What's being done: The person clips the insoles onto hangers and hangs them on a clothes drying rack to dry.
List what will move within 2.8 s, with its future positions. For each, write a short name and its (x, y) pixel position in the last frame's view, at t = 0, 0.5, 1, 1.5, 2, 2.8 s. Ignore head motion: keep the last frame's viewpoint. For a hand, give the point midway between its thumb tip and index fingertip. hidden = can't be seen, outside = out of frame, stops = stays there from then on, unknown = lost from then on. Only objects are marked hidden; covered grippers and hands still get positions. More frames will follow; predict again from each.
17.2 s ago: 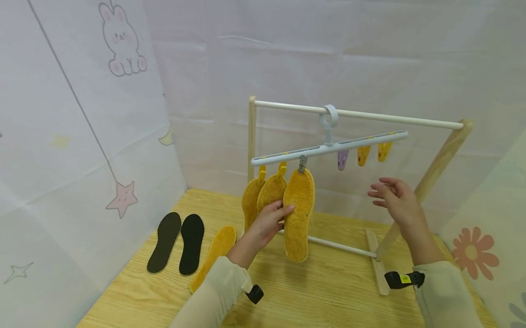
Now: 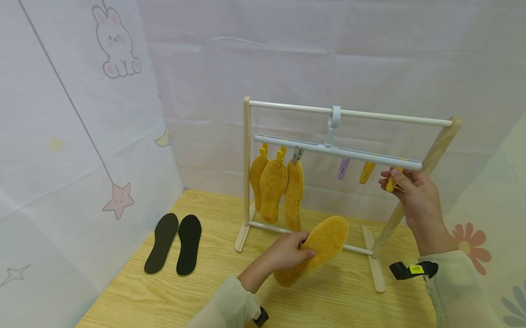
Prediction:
yellow fuzzy insole: (312, 251) (317, 249) (321, 249) (326, 246) (332, 241) (339, 236)
left hand: (319, 253) (323, 252) (328, 252) (335, 249) (341, 244) (348, 237)

